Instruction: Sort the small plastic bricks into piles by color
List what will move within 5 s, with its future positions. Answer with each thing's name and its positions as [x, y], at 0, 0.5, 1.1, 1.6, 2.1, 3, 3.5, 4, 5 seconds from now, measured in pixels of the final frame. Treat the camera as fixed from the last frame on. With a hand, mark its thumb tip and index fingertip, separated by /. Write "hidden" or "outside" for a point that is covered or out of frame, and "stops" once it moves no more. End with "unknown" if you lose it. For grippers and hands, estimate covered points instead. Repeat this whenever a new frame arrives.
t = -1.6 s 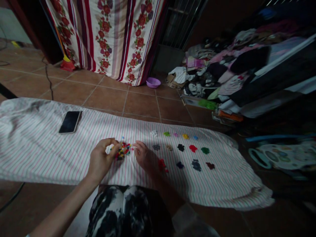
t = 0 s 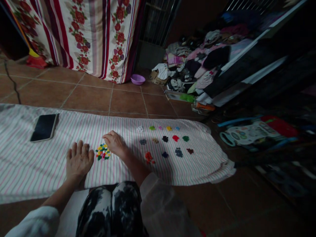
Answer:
small brown plastic brick: [103, 137] [142, 138] [189, 151] [188, 150] [189, 149] hidden hidden hidden hidden
right hand: [105, 138]/[102, 139] [144, 140]/[140, 139] [193, 153]/[189, 152] [192, 151]/[189, 150] [189, 151]/[187, 148] [149, 147]/[146, 143] [120, 152]/[117, 148] [117, 149]/[115, 146] [117, 148]/[115, 144]

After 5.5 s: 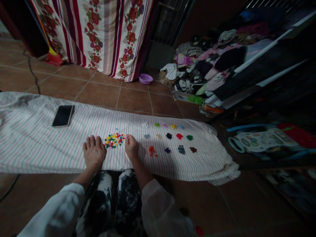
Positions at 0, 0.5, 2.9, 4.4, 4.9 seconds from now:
small pink plastic brick: [126, 136] [127, 137] [166, 126] hidden hidden
right hand: [127, 138]/[125, 136] [127, 139]/[126, 137] [169, 127]/[166, 126] [164, 124]/[164, 121] [136, 131]/[133, 129]

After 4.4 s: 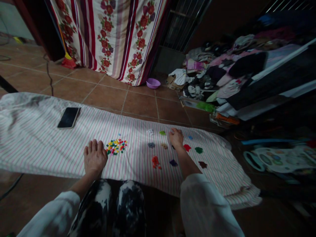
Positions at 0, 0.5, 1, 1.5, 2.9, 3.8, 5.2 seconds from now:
small red plastic brick: hidden hidden hidden hidden [128, 146] [150, 146] [189, 150]
right hand: [170, 133]/[170, 130] [140, 138]/[136, 136] [127, 149]/[123, 148] [125, 148]/[123, 147] [130, 150]/[127, 146] [151, 149]/[149, 146] [191, 151]/[189, 148]

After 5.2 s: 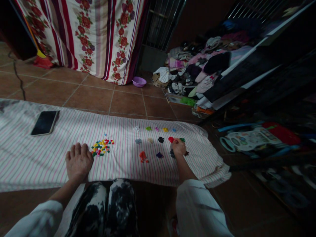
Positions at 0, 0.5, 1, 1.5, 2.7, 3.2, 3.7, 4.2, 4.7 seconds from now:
right hand: [175, 142]/[173, 140] [175, 142]/[172, 140] [171, 140]/[168, 138] [154, 139]/[150, 138] [114, 148]/[108, 146] [111, 149]/[104, 145] [108, 144]/[104, 142] [105, 144]/[102, 143] [105, 144]/[102, 143]

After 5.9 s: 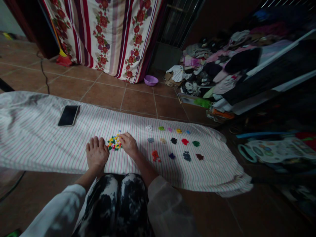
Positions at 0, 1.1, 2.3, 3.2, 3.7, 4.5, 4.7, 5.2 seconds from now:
small yellow plastic brick: [118, 136] [153, 136] [181, 133] [179, 132] [180, 132] hidden hidden hidden
right hand: [120, 139]/[117, 137] [155, 137]/[151, 137] [184, 134]/[182, 132] [180, 134]/[179, 131] [181, 134]/[180, 131] [164, 133]/[162, 133] [156, 136]/[153, 136] [138, 142]/[135, 143]

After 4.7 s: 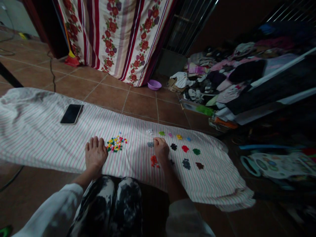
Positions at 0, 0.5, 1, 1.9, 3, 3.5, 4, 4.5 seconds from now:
small white plastic brick: hidden hidden hidden hidden [115, 148] [121, 147] [136, 141] [148, 140]
right hand: [156, 140]/[153, 140] [138, 145]/[134, 146] [125, 150]/[121, 147] [114, 151]/[110, 150] [115, 151]/[113, 150] [122, 150]/[121, 148] [139, 145]/[134, 142] [149, 143]/[147, 141]

